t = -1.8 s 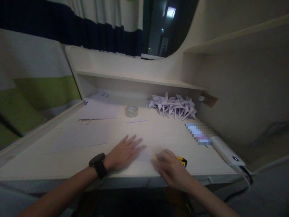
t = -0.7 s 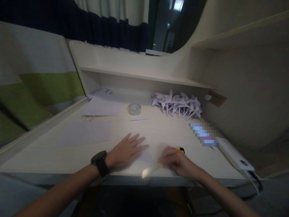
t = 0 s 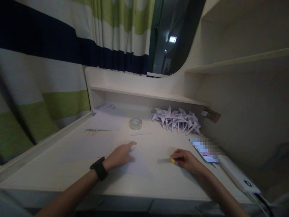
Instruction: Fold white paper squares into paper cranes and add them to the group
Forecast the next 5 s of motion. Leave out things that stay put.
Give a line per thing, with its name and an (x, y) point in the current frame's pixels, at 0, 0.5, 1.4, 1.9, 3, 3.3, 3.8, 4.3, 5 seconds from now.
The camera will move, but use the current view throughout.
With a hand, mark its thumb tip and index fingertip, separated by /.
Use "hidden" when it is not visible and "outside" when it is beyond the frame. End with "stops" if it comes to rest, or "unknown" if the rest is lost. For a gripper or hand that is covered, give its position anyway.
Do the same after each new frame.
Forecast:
white paper square: (138, 164) (141, 147) (143, 155) (144, 155) (144, 138) (144, 137) (146, 136) (145, 141) (143, 147)
yellow utility knife: (176, 160) (176, 151) stops
left hand: (134, 159)/(136, 144) (142, 141)/(140, 140) (145, 142)/(144, 149) (144, 141)/(144, 148) (138, 135)/(135, 134) (136, 136)/(136, 138) (135, 136)/(135, 138) (134, 134)/(135, 136) (137, 142)/(137, 142)
right hand: (174, 162)/(170, 159) (148, 137)/(145, 138) (145, 142)/(145, 139) (146, 141)/(145, 139) (153, 138)/(153, 137) (154, 138)/(154, 136) (157, 140)/(153, 136) (160, 141)/(157, 137) (154, 142)/(152, 141)

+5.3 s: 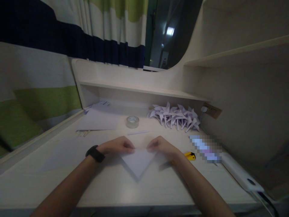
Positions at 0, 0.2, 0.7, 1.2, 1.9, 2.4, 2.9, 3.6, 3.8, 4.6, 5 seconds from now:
white paper square: (139, 162) (136, 167) (137, 173) (133, 167) (135, 168) (141, 164) (138, 144) (154, 171) (158, 175) stops
yellow utility knife: (186, 157) (186, 157) (186, 157) (186, 157) (186, 157) (186, 157) (186, 157) (179, 162) (178, 162) (172, 167) (170, 170)
left hand: (134, 153)/(132, 157) (136, 159)/(134, 161) (141, 161)/(139, 165) (134, 156)/(130, 159) (132, 155)/(127, 160) (122, 148)/(118, 153) (117, 140)/(119, 141) (142, 168)/(157, 156) (144, 169)/(156, 160) (145, 163)/(150, 159) (144, 162)/(148, 160)
right hand: (148, 151)/(147, 150) (146, 156)/(145, 155) (145, 162)/(146, 165) (156, 158)/(155, 160) (146, 158)/(147, 160) (153, 153)/(153, 153) (156, 144)/(154, 144) (178, 163)/(174, 156) (178, 164)/(173, 159) (171, 169)/(168, 162) (169, 172)/(166, 167)

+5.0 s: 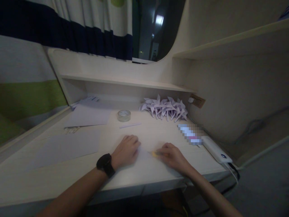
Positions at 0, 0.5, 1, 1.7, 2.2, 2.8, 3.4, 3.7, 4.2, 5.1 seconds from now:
white paper square: (143, 154) (143, 154) (143, 154) (143, 154) (143, 154) (143, 154) (143, 154) (143, 154) (143, 154) (132, 156)
yellow utility knife: (159, 154) (160, 155) (160, 156) (160, 156) (160, 156) (161, 158) (162, 158) (161, 158) (160, 158) (165, 157)
left hand: (137, 150)/(140, 149) (138, 151)/(143, 146) (144, 157)/(148, 148) (144, 158)/(151, 151) (144, 158)/(151, 151) (144, 158)/(150, 151) (141, 156)/(148, 149) (140, 154)/(146, 146) (140, 155)/(146, 147) (129, 160)/(133, 158)
right hand: (159, 156)/(157, 152) (160, 157)/(157, 153) (159, 158)/(156, 154) (159, 158)/(155, 154) (158, 158)/(155, 154) (159, 159)/(156, 155) (159, 158)/(156, 157) (158, 158)/(155, 157) (159, 160)/(155, 158) (166, 161)/(162, 157)

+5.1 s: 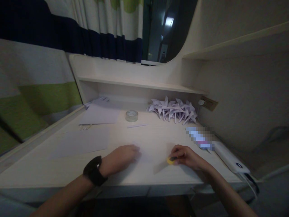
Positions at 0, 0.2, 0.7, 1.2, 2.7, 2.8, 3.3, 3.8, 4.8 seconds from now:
white paper square: (139, 156) (141, 156) (138, 145) (137, 150) (140, 148) stops
yellow utility knife: (173, 160) (173, 160) (172, 158) (171, 156) (159, 153) (159, 153) (158, 154) (157, 156) (158, 158)
left hand: (135, 159)/(139, 158) (134, 158)/(141, 158) (136, 132)/(136, 137) (122, 146)/(115, 153) (137, 141)/(138, 142) (138, 141)/(140, 140) (141, 149)/(146, 143) (141, 150)/(145, 141) (143, 157)/(147, 145)
right hand: (173, 164)/(168, 160) (173, 164)/(168, 159) (172, 162)/(167, 158) (170, 160)/(166, 156) (157, 153)/(153, 150) (156, 153)/(153, 149) (153, 155)/(151, 152) (152, 156)/(150, 153) (155, 160)/(153, 158)

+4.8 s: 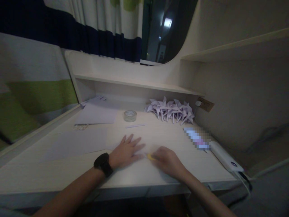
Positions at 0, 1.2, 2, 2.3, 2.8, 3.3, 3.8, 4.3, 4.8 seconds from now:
white paper square: (142, 151) (142, 151) (142, 151) (142, 151) (142, 151) (142, 151) (142, 151) (135, 153) hidden
yellow utility knife: (157, 159) (160, 160) (160, 159) (160, 159) (158, 163) (170, 153) (170, 153) (167, 149) (167, 135)
left hand: (142, 157)/(146, 145) (140, 154)/(145, 144) (137, 149)/(143, 143) (137, 148)/(143, 142) (136, 148)/(142, 142) (135, 146)/(138, 139) (135, 150)/(135, 138) (126, 155)/(135, 153) unknown
right hand: (154, 160)/(152, 159) (148, 165)/(144, 159) (149, 167)/(144, 161) (151, 164)/(145, 155) (158, 164)/(152, 165) (174, 137)/(174, 132) (175, 135)/(176, 129) (166, 151)/(163, 147) (164, 135)/(163, 134)

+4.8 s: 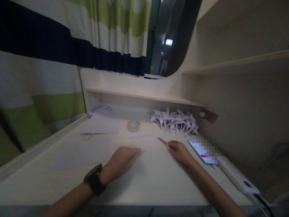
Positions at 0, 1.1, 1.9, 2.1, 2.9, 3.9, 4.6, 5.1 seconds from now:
white paper square: hidden (152, 135) (146, 138) (144, 140) (140, 150) (142, 157) stops
yellow utility knife: (171, 147) (176, 151) (176, 151) (176, 151) (176, 151) (171, 148) (171, 150) (166, 154)
right hand: (168, 147)/(166, 147) (150, 140)/(153, 146) (147, 144)/(148, 148) (148, 142)/(144, 145) (149, 151)/(151, 153) (170, 155)/(168, 150) (175, 154)/(172, 151) (175, 157)/(169, 151)

